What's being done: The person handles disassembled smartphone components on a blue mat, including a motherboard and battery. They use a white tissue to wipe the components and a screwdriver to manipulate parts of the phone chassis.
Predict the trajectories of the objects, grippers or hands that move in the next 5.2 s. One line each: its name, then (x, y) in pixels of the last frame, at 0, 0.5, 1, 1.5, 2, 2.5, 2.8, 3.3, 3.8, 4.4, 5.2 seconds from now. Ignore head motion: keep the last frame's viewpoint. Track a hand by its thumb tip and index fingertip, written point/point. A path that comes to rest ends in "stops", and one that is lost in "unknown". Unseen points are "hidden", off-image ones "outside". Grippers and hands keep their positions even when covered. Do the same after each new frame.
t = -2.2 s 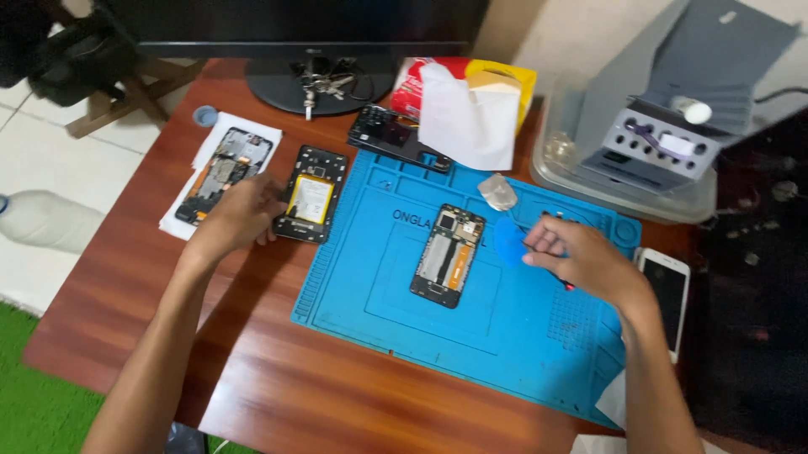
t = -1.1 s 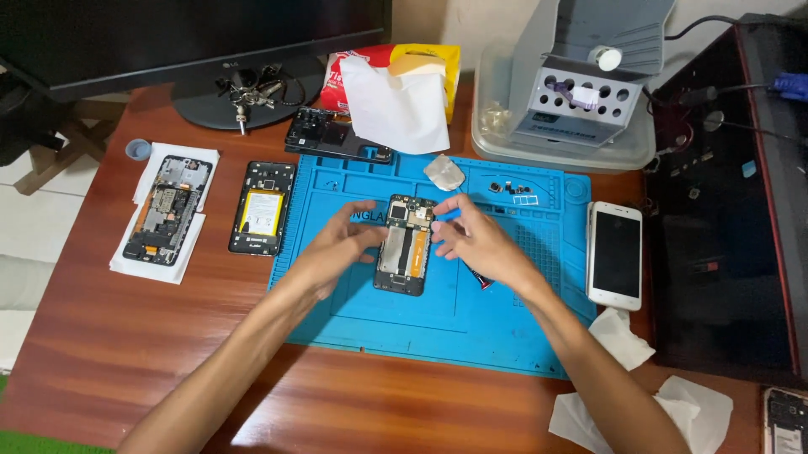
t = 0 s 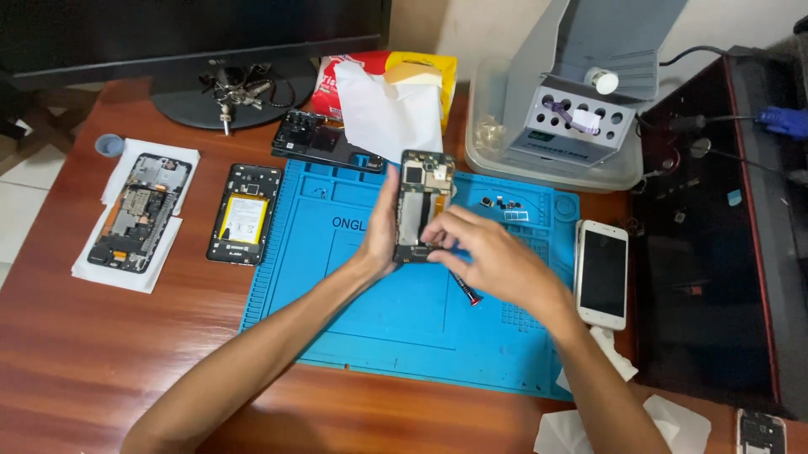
open phone chassis with orange flex cable: (423, 208) (416, 203) (420, 207) (414, 204) (414, 202) (406, 198) (405, 195) (406, 196) (408, 199) (416, 203) (425, 215)
small black phone speaker cover: (417, 253) (408, 249) (409, 253) (406, 249) (406, 249) (401, 249) (437, 220) (446, 205) (441, 231) (464, 220) (472, 215)
left hand: (394, 168)/(446, 187) (395, 164)/(399, 157) (401, 169)/(401, 164) (389, 161)/(440, 179) (388, 155)/(442, 186) (365, 151)/(438, 189) (367, 152)/(427, 170) (368, 156)/(433, 174) (377, 157)/(418, 163) (392, 165)/(426, 170) (406, 174)/(453, 211)
right hand: (433, 256)/(425, 243) (412, 264)/(406, 241) (412, 261)/(409, 243) (410, 259)/(406, 242) (408, 259)/(402, 242) (404, 260)/(399, 256) (445, 230)/(440, 222) (462, 215)/(461, 217) (428, 244)/(422, 223) (442, 224)/(435, 213) (449, 209)/(453, 206)

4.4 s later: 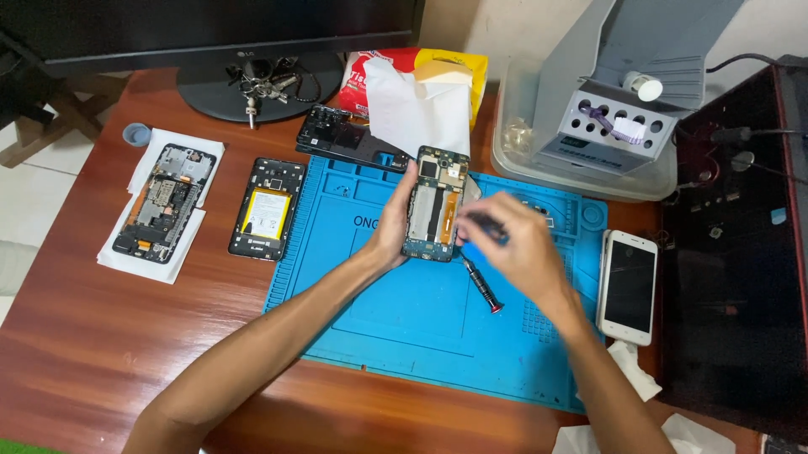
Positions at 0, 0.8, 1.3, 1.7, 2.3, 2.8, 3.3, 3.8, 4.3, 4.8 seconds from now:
open phone chassis with orange flex cable: (436, 204) (445, 217) (439, 209) (438, 210) (437, 207) (438, 209) (444, 218) (448, 225) (448, 226) (443, 221)
small black phone speaker cover: (486, 224) (494, 219) (467, 222) (439, 226) (445, 221) (435, 205) (431, 246) (429, 253) (431, 251) (432, 231)
left hand: (414, 165)/(447, 170) (429, 175)/(474, 214) (406, 166)/(431, 173) (416, 159)/(447, 174) (409, 157)/(464, 178) (408, 163)/(447, 190) (445, 234)/(472, 202) (443, 245)/(476, 214) (461, 232)/(475, 207) (415, 168)/(473, 199)
right hand: (463, 227)/(457, 216) (471, 213)/(475, 209) (459, 233)/(446, 216) (458, 227)/(446, 207) (466, 236)/(463, 220) (465, 234)/(451, 233) (511, 192)/(499, 183) (510, 197)/(495, 189) (509, 195)/(498, 185) (488, 205)/(476, 197)

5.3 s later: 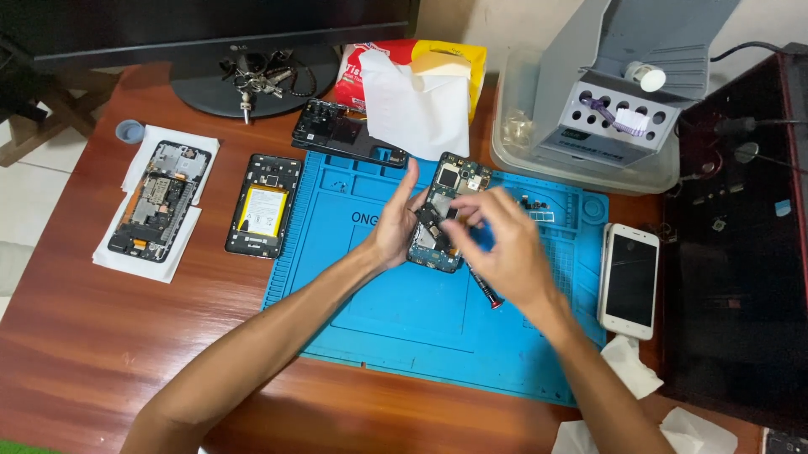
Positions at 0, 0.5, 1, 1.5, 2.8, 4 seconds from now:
open phone chassis with orange flex cable: (448, 213) (448, 212) (445, 215) (444, 232) stops
small black phone speaker cover: (433, 226) (450, 219) (447, 232) (451, 248) (448, 256) (448, 256)
left hand: (406, 167)/(417, 173) (409, 161)/(427, 165) (416, 164)/(456, 178) (443, 162)/(471, 176) (465, 185)/(472, 173) (446, 184)/(485, 192)

